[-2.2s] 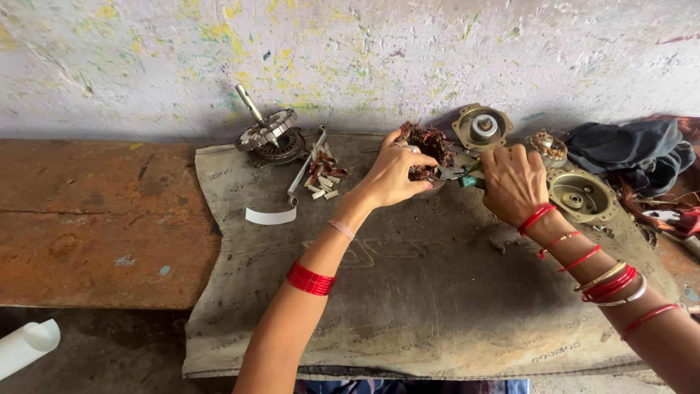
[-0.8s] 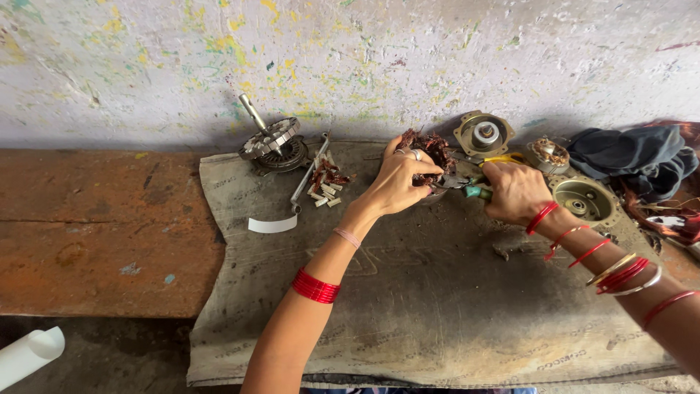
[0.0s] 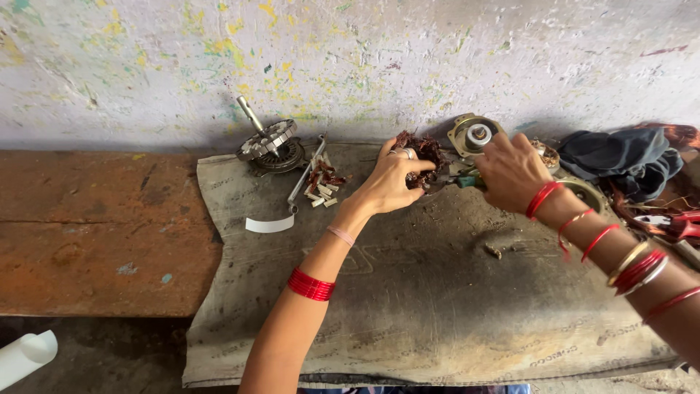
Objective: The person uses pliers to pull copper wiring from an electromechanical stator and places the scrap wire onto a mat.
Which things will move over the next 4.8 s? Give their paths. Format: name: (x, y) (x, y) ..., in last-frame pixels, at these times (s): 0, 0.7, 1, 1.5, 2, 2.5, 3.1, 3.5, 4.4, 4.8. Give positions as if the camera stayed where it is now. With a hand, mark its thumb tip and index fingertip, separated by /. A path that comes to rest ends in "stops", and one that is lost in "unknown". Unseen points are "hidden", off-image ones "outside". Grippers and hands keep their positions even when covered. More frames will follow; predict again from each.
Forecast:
green-handled pliers: (463, 178) (464, 188) (461, 189) (461, 185) (464, 190) (465, 188) (469, 168) (460, 161) (466, 175) (465, 175)
left hand: (419, 192)/(432, 170) (421, 194)/(429, 172) (415, 149)/(412, 146) (416, 157)/(395, 133) (408, 161)/(395, 136) (407, 164)/(397, 136) (411, 151)/(396, 122) (424, 150)/(424, 150) (432, 172)/(428, 175) (433, 172)/(429, 173)
right hand: (492, 179)/(492, 170) (495, 197)/(496, 177) (492, 195)/(493, 176) (500, 190)/(497, 173) (488, 195)/(492, 182) (486, 199)/(484, 185) (481, 200)/(477, 195) (473, 164)/(478, 158) (482, 183)/(482, 160) (481, 182)/(481, 161)

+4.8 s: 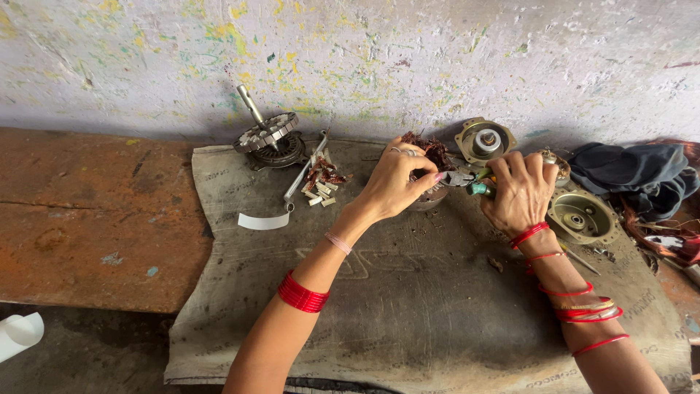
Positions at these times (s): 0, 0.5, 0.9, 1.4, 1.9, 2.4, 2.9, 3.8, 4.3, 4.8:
left hand: (438, 177)/(434, 178) (437, 176)/(434, 178) (367, 150)/(363, 152) (426, 195)/(421, 178) (437, 193)/(421, 174) (435, 182)/(418, 170) (436, 178)/(419, 169) (414, 152)/(401, 126) (413, 155)/(401, 133) (413, 156)/(401, 133)
right hand: (489, 190)/(491, 168) (492, 188)/(488, 154) (489, 191)/(496, 146) (486, 190)/(492, 149) (485, 192)/(487, 152) (488, 195)/(484, 153) (486, 192)/(485, 153) (495, 198)/(490, 146) (494, 200)/(492, 145) (485, 204)/(491, 147)

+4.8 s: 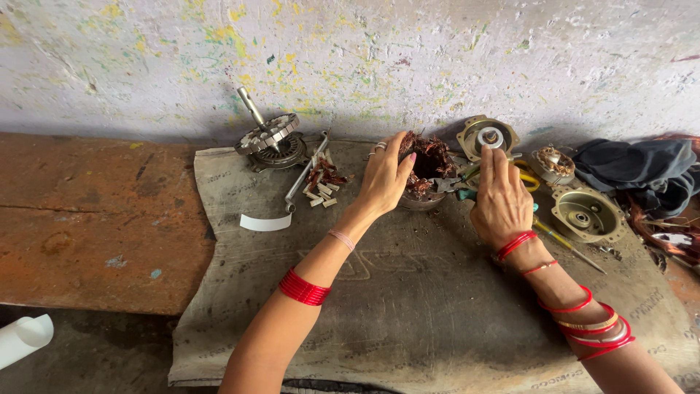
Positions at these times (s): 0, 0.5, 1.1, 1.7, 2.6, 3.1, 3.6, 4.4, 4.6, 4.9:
left hand: (413, 155)/(401, 133) (410, 161)/(403, 133) (406, 162)/(390, 144) (409, 159)/(395, 138) (406, 161)/(395, 134) (409, 161)/(397, 134) (406, 163)/(395, 144) (409, 162)/(398, 145) (419, 154)/(410, 147) (435, 189)/(422, 181)
right hand: (486, 203)/(491, 145) (485, 193)/(485, 170) (492, 180)/(491, 184) (497, 194)/(485, 174) (501, 200)/(501, 166) (497, 198)/(495, 176) (479, 190)/(482, 177) (504, 191)/(478, 186) (491, 183)/(490, 173) (494, 195)/(482, 166)

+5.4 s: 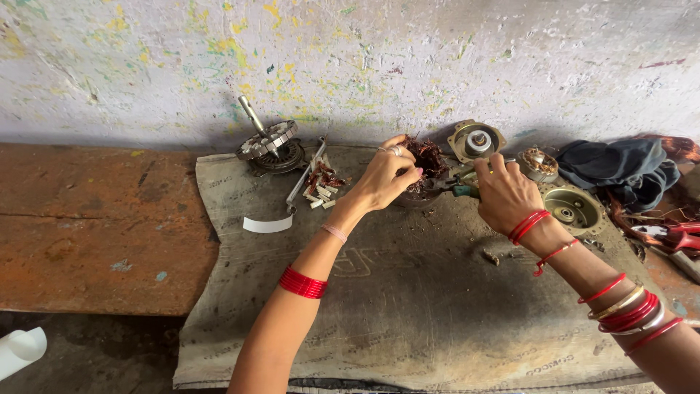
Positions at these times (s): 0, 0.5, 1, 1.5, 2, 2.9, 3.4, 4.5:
left hand: (421, 173)/(409, 185) (423, 164)/(419, 169) (425, 165)/(417, 171) (420, 161)/(411, 148) (424, 165)/(416, 164) (369, 143)/(354, 151) (417, 190)/(410, 182) (423, 168)/(419, 176)
right hand: (490, 195)/(483, 163) (485, 201)/(478, 169) (486, 198)/(476, 159) (476, 200)/(467, 158) (479, 204)/(468, 159) (480, 203)/(468, 159) (483, 199)/(478, 156) (475, 199)/(475, 155)

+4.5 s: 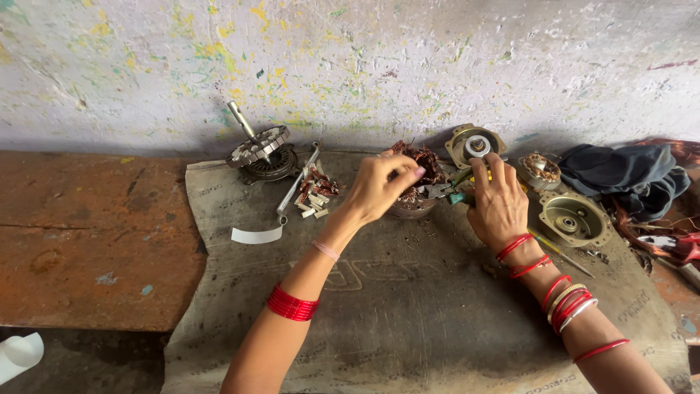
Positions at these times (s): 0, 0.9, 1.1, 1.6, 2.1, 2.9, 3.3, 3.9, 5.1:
green-handled pliers: (453, 192) (451, 195) (450, 192) (452, 196) (455, 194) (485, 156) (464, 168) (460, 177) (455, 184)
left hand: (419, 174)/(415, 182) (414, 180)/(413, 166) (411, 180)/(413, 168) (418, 216)/(412, 149) (413, 217)/(411, 158) (427, 199)/(413, 185) (429, 195)/(423, 192) (387, 146)/(386, 144) (405, 206)/(415, 188)
right hand: (474, 206)/(474, 161) (477, 210)/(472, 172) (480, 204)/(476, 176) (469, 200)/(476, 186) (474, 205)/(452, 191) (497, 164)/(500, 159) (469, 174)/(473, 164) (462, 185)/(467, 168) (477, 194)/(471, 155)

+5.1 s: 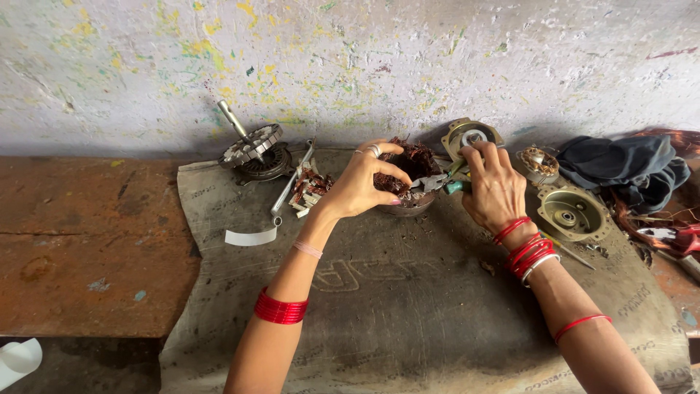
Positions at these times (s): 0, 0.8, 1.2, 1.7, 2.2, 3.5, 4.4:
green-handled pliers: (448, 182) (452, 177) (453, 177) (452, 179) (451, 179) (443, 197) (458, 184)
left hand: (399, 205)/(408, 186) (411, 199)/(391, 187) (408, 189)/(404, 185) (405, 170)/(400, 167) (392, 218)/(406, 189) (375, 143)/(379, 133) (389, 146)/(362, 143)
right hand: (471, 191)/(465, 152) (472, 188)/(465, 155) (469, 187)/(466, 157) (471, 192)/(463, 157) (468, 190)/(460, 157) (448, 201)/(449, 172) (474, 184)/(468, 158)

